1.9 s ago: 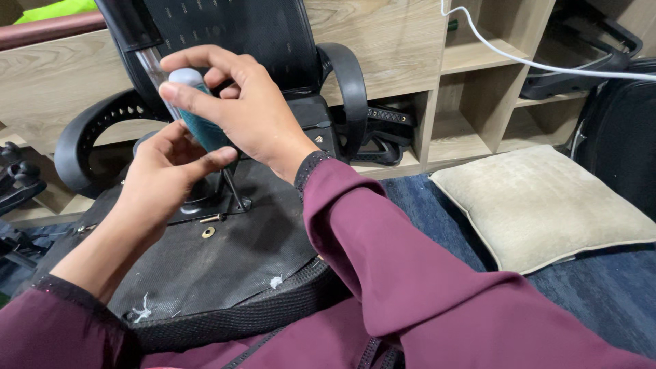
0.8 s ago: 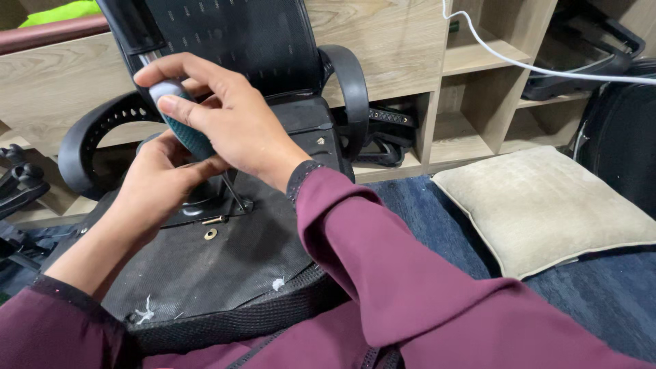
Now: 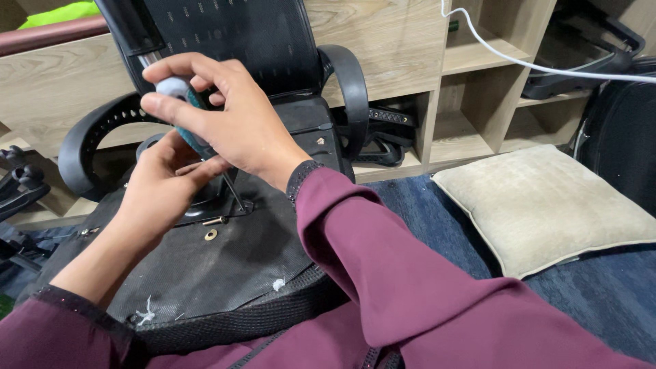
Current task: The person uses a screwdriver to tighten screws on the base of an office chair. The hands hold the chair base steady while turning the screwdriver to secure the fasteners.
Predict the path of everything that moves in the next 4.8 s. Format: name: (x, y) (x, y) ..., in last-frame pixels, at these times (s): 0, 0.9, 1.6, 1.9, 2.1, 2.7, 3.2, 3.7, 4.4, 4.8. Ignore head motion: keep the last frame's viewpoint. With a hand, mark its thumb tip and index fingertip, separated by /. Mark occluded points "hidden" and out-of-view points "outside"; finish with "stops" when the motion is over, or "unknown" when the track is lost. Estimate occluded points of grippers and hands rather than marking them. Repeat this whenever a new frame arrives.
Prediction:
teal and grey screwdriver: (200, 140) (199, 141) (199, 133) (199, 144) (203, 135) (214, 135) (212, 133) (205, 136) (203, 142) (193, 148)
left hand: (223, 162)/(218, 134) (226, 169)/(215, 151) (218, 162)/(219, 137) (220, 168)/(215, 144) (219, 166)/(216, 133) (222, 170)/(219, 137) (220, 162)/(216, 130) (220, 164)/(216, 134) (220, 168)/(210, 143) (215, 170)/(207, 152)
right hand: (159, 106)/(151, 75) (169, 100)/(156, 76) (182, 99)/(158, 69) (164, 110)/(148, 77) (186, 97)/(161, 69) (192, 85)/(175, 62) (179, 88)/(167, 67) (169, 81)/(153, 65) (160, 111)/(153, 80) (147, 115)/(140, 94)

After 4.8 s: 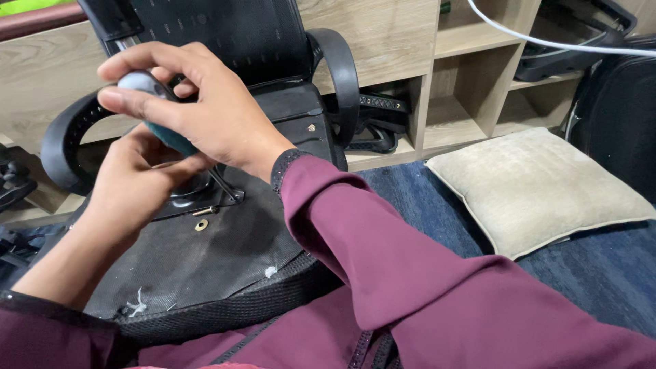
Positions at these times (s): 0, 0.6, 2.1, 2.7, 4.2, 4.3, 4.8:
teal and grey screwdriver: (176, 137) (178, 134) (178, 133) (177, 123) (182, 134) stops
left hand: (201, 159)/(193, 141) (207, 157)/(191, 130) (200, 157)/(193, 130) (200, 154)/(196, 115) (202, 160)/(190, 140) (205, 162)/(191, 139) (210, 163)/(196, 123)
right hand: (124, 103)/(116, 81) (135, 93)/(120, 74) (136, 104)/(124, 71) (141, 86)/(125, 62) (134, 101)/(123, 73) (138, 101)/(124, 73) (146, 91)/(124, 67)

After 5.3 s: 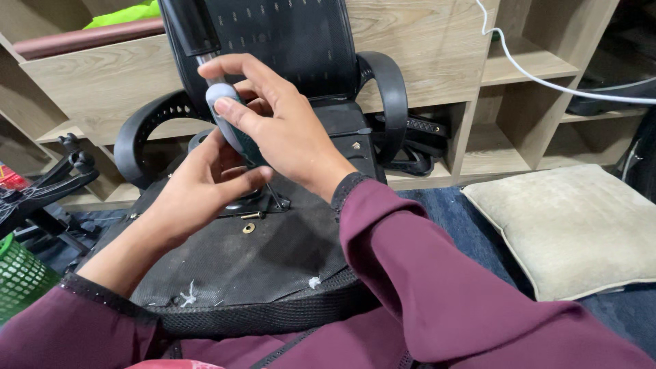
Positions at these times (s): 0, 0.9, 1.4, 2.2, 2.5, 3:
teal and grey screwdriver: (244, 141) (250, 138) (250, 140) (248, 132) (250, 133) (250, 125)
left hand: (265, 173)/(257, 134) (263, 169)/(260, 134) (266, 164)/(259, 129) (263, 161)/(256, 135) (268, 161)/(259, 139) (270, 157)/(264, 130)
right hand: (215, 107)/(203, 78) (229, 98)/(215, 83) (227, 105)/(216, 84) (231, 91)/(217, 75) (223, 96)/(218, 76) (234, 79)/(227, 65)

